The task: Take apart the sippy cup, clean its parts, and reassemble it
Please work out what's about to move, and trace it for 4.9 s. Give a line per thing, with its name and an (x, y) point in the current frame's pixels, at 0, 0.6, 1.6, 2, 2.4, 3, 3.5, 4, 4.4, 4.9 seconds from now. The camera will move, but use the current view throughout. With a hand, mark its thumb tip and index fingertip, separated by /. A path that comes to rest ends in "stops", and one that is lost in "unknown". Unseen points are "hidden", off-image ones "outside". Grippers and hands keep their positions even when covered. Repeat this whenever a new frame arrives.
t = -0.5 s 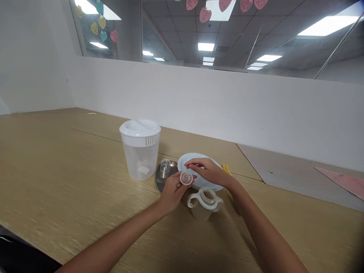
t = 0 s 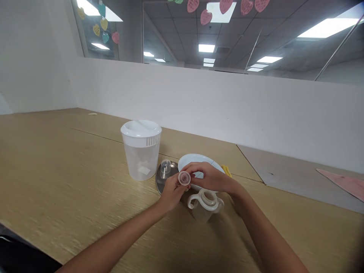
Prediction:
clear valve disc with straw: (184, 178) (193, 162) (199, 176) (203, 150) (193, 170) (208, 195) stops
white screw collar with clear spout: hidden (174, 181) (174, 181) (174, 181) (175, 179) (175, 176) (187, 171) (193, 175) (190, 166) (215, 173)
left hand: (191, 179)/(191, 184) (195, 182)/(196, 176) (209, 215)/(206, 190) (205, 212)/(203, 188) (178, 176)/(181, 174) (174, 168)/(175, 171) (180, 175)/(181, 171) (178, 180)/(182, 178) (180, 174)/(181, 172) (203, 211)/(196, 179)
right hand: (190, 181)/(185, 183) (194, 165)/(195, 169) (200, 176)/(199, 180) (204, 154)/(203, 159) (196, 174)/(194, 178) (209, 182)/(201, 188) (184, 184)/(180, 171) (194, 191)/(181, 170) (188, 181)/(184, 162) (210, 169)/(209, 162)

